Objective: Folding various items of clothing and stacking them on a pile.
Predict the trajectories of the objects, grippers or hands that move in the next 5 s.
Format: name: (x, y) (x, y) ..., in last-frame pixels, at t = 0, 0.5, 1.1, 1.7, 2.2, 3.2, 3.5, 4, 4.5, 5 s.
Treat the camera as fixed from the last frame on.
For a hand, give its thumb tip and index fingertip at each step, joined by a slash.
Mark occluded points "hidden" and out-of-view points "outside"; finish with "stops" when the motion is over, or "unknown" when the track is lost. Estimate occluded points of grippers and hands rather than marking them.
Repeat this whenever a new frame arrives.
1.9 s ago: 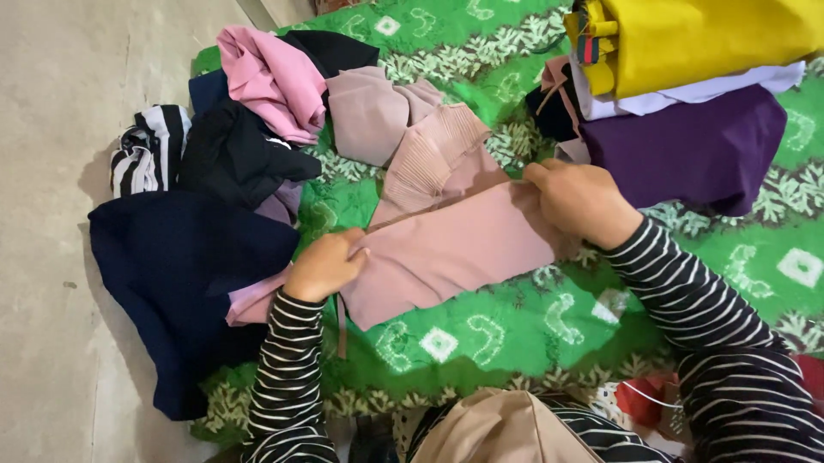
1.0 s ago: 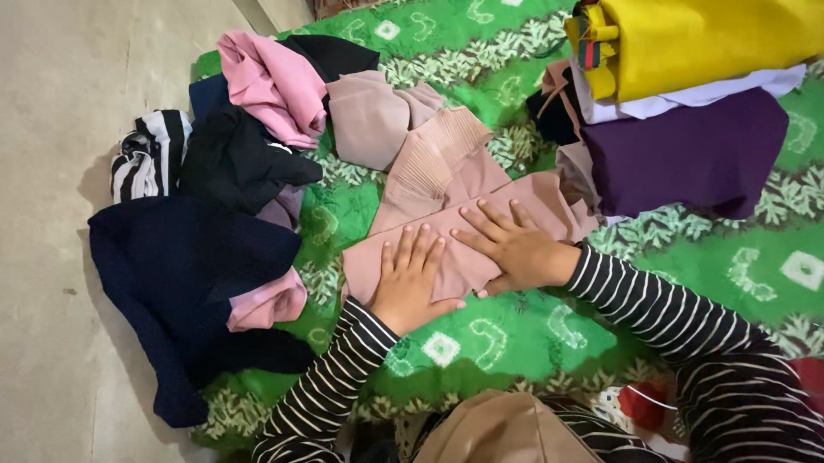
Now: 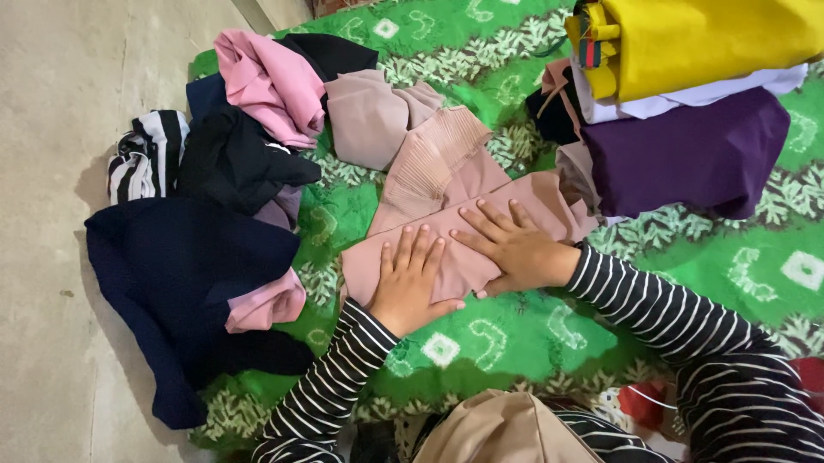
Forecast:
dusty pink pleated garment: (453, 225) (453, 225) (453, 225) (453, 224) (453, 224) (454, 222) (462, 264) (456, 258) (455, 247) (453, 247)
left hand: (462, 308)/(441, 241) (463, 308)/(441, 240) (463, 308)/(441, 240) (463, 308)/(441, 240) (463, 308)/(440, 240) (430, 306)/(435, 243) (390, 314)/(409, 274) (373, 259)/(363, 228) (450, 279)/(438, 230) (451, 279)/(437, 230)
right hand: (483, 300)/(455, 233) (483, 300)/(455, 233) (483, 300)/(455, 234) (483, 300)/(455, 234) (483, 300)/(455, 233) (498, 263)/(462, 243) (508, 278)/(503, 281) (482, 228)/(490, 215) (450, 273)/(438, 230) (450, 272)/(440, 231)

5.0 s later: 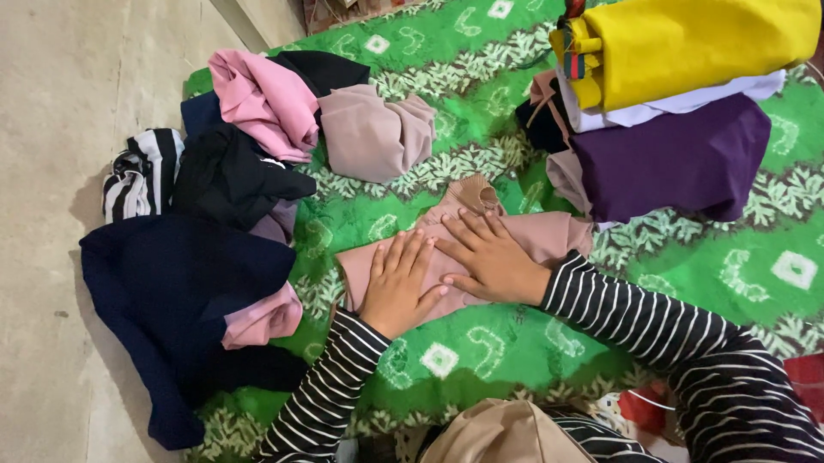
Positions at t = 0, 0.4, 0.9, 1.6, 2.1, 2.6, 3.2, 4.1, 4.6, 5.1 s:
dusty pink pleated garment: (448, 257) (449, 255) (448, 256) (467, 247) (463, 273) (462, 263) (457, 281) (445, 261) (439, 250) (455, 209)
left hand: (447, 289)/(431, 241) (445, 289)/(428, 239) (435, 277)/(418, 233) (455, 248)/(442, 220) (455, 254)/(445, 248) (434, 241)/(431, 226) (454, 287)/(437, 271) (433, 241)/(419, 210) (419, 225)/(406, 202) (413, 215)/(384, 176)
right hand: (446, 282)/(434, 242) (446, 280)/(435, 242) (459, 257)/(453, 220) (469, 195)/(470, 151) (487, 271)/(485, 252) (491, 234)/(511, 204) (462, 290)/(452, 230) (456, 285)/(446, 206) (448, 284)/(436, 236) (468, 233)/(463, 198)

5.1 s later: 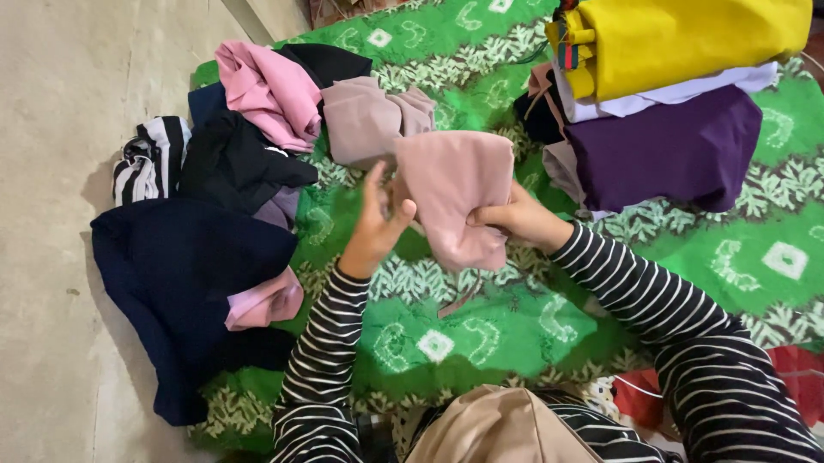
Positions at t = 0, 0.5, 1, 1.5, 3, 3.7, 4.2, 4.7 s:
dusty pink pleated garment: (455, 195) (438, 179) (443, 191) (449, 225) (653, 120) (651, 105) (668, 89) (668, 89)
left hand: (413, 199)/(386, 162) (446, 206)/(409, 177) (404, 184)/(374, 163) (421, 212)/(415, 202) (419, 204)/(418, 193) (420, 204)/(418, 194) (423, 205)/(421, 194) (435, 229)/(432, 209)
right hand: (467, 219)/(463, 185) (440, 222)/(459, 146) (484, 215)/(468, 174) (474, 187)/(468, 171) (687, 69)/(707, 29) (619, 62)/(633, 23) (647, 62)/(681, 13) (434, 235)/(427, 192)

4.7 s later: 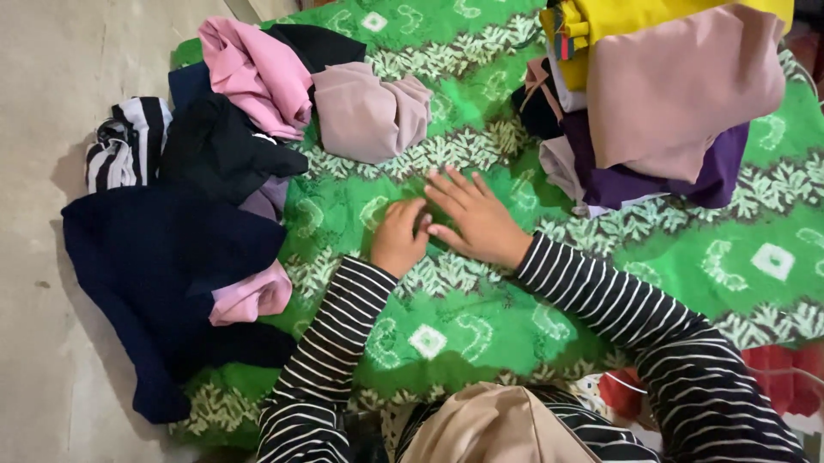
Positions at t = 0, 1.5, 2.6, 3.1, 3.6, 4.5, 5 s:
left hand: (428, 224)/(426, 204) (467, 263)/(439, 206) (467, 262)/(439, 206) (466, 261)/(438, 206) (465, 261)/(439, 206) (466, 261)/(435, 206) (466, 260)/(449, 209)
right hand: (429, 232)/(422, 187) (452, 239)/(447, 199) (452, 237)/(447, 199) (452, 237)/(445, 199) (452, 237)/(445, 199) (451, 237)/(447, 196) (452, 231)/(450, 189)

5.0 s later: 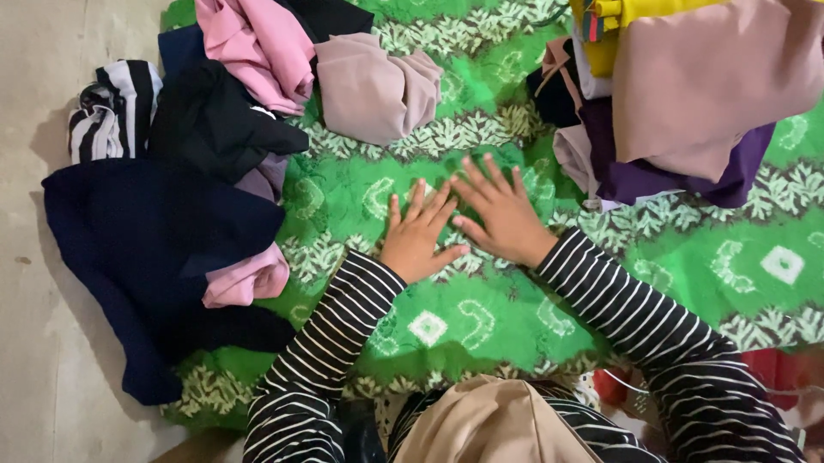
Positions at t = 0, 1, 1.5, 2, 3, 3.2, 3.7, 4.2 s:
pale mauve-beige garment: (376, 87) (383, 89) (464, 220) (461, 220) (424, 225) (425, 224) (429, 214) (429, 214)
left hand: (467, 249)/(452, 195) (362, 115)/(356, 116) (424, 217)/(422, 207) (506, 262)/(508, 235) (352, 243)/(336, 246) (394, 230)/(388, 207) (435, 234)/(425, 196) (437, 233)/(425, 194)
right hand: (455, 218)/(454, 174) (457, 211)/(473, 167) (484, 178)/(498, 137) (496, 183)/(497, 151) (520, 173)/(513, 146) (476, 209)/(473, 195) (483, 190)/(481, 151) (449, 231)/(446, 188)

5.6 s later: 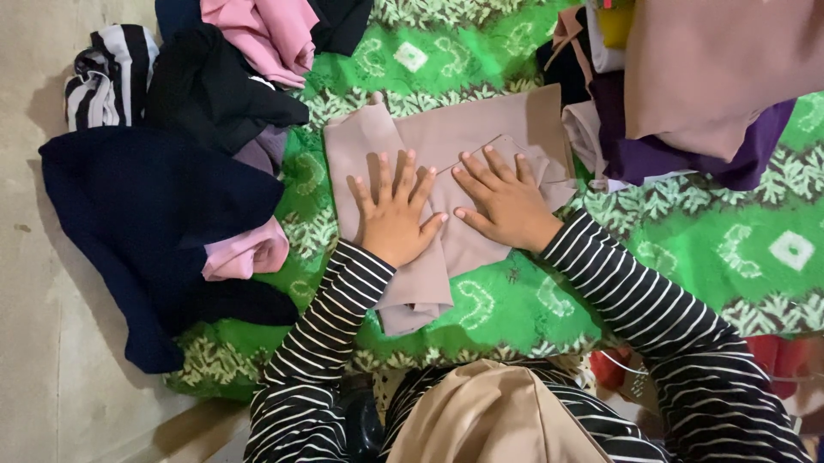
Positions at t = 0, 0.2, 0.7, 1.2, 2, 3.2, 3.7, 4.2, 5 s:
left hand: (445, 217)/(433, 169) (446, 216)/(432, 169) (446, 216)/(432, 168) (445, 217)/(432, 169) (445, 217)/(431, 169) (444, 218)/(431, 164) (448, 214)/(480, 190) (442, 216)/(469, 182) (439, 221)/(465, 188)
right hand: (458, 215)/(455, 171) (458, 215)/(455, 171) (455, 213)/(454, 162) (455, 214)/(455, 163) (455, 215)/(454, 166) (458, 212)/(449, 166) (455, 221)/(433, 182) (452, 217)/(442, 187) (456, 220)/(442, 196)

